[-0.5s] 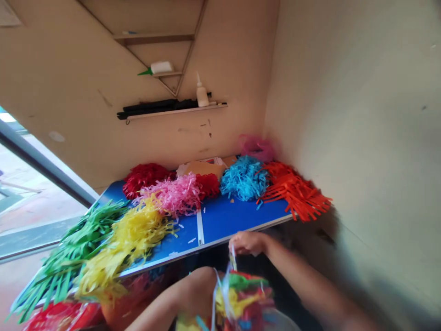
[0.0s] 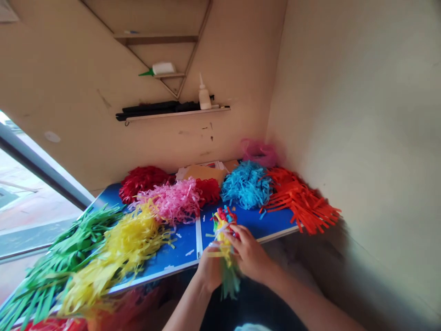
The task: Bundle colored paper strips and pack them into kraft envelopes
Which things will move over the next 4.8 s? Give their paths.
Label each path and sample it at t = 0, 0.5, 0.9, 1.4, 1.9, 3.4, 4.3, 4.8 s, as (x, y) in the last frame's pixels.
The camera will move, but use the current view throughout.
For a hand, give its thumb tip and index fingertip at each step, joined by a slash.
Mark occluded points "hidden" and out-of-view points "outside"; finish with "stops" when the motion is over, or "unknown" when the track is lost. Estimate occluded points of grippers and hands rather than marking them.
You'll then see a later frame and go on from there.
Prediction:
multicolored bundle of paper strips: (226, 248) (227, 226) (234, 225) (232, 220) (234, 228) stops
white printed packaging card: hidden hidden (199, 163) (201, 161) (190, 204) (225, 290) outside outside
left hand: (226, 240)/(235, 244) (237, 231)/(237, 213) (242, 230)/(241, 219) (238, 225)/(238, 213) (160, 223)/(160, 213) (212, 252)/(210, 261) outside/(243, 330) (215, 315)/(228, 310)
right hand: (234, 249)/(223, 230) (238, 243)/(230, 231) (216, 166)/(217, 166) (219, 150)/(222, 150) (256, 218)/(254, 214) (226, 274)/(222, 267) outside/(214, 320) outside/(207, 327)

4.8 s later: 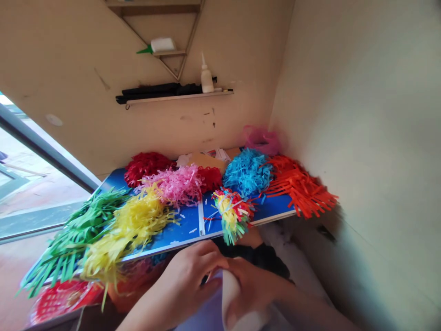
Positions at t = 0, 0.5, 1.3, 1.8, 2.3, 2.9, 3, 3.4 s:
white printed packaging card: (219, 303) (219, 305) (224, 263) (203, 264) (204, 259) (209, 262) (210, 262) (239, 270)
left hand: (216, 277)/(227, 273) (216, 269)/(222, 277) (229, 261)/(213, 247) (223, 275)/(210, 264) (216, 265)/(195, 255) (217, 266)/(187, 258) (217, 266)/(192, 257) (222, 277)/(204, 270)
right hand: outside/(209, 285) outside/(209, 282) (241, 234)/(241, 218) (228, 262)/(234, 238) unknown

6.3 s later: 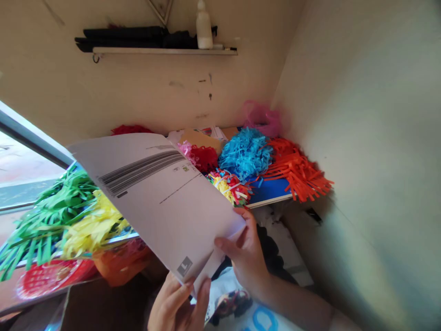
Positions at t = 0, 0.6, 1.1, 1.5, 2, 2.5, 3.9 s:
white printed packaging card: (165, 200) (190, 197) (226, 285) (236, 246) (232, 251) (228, 249) (222, 266)
left hand: (203, 281)/(194, 284) (202, 253)/(201, 251) (199, 298)/(197, 297) (201, 246)/(208, 223) (209, 233)/(218, 235) (199, 231)/(210, 234) (209, 244)/(214, 248)
right hand: (218, 240)/(235, 212) (220, 249)/(237, 221) (221, 292)/(213, 263) (248, 206)/(251, 219) (250, 220)/(248, 226) (240, 223)/(239, 227) (213, 242)/(212, 246)

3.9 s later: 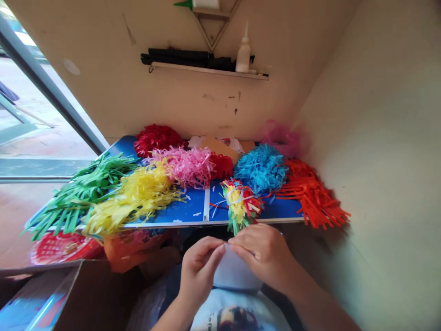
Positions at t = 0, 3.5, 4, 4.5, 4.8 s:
white printed packaging card: (234, 270) hidden (236, 265) (236, 265) (245, 285)
brown kraft envelope: (218, 148) (258, 180) (258, 182) (291, 220) (255, 266)
right hand: (230, 245)/(226, 249) (260, 180)/(262, 181) (233, 162)/(234, 161) (303, 247)/(302, 255) (274, 260)/(270, 255)

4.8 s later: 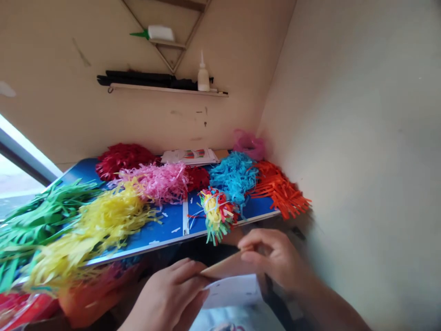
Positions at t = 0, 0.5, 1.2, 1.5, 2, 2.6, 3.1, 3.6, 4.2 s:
white printed packaging card: (231, 291) (225, 286) (227, 283) (231, 288) (232, 287) (230, 288) (234, 293) (231, 294) (229, 289)
brown kraft envelope: (231, 266) (220, 257) (213, 251) (215, 254) (216, 253) (212, 251) (220, 252) (211, 251) (208, 245)
left hand: (208, 287)/(219, 287) (199, 276)/(205, 284) (202, 270)/(211, 267) (207, 268)/(215, 270) (207, 268)/(215, 278) (204, 264)/(214, 266) (207, 266)/(216, 270) (201, 266)/(210, 268) (202, 261)/(210, 266)
right hand: (241, 253)/(239, 250) (218, 249)/(214, 251) (214, 244)/(217, 246) (211, 247)/(216, 254) (214, 240)/(215, 247) (220, 245)/(211, 251) (212, 248)/(215, 250) (216, 243)/(210, 249) (214, 245)/(211, 247)

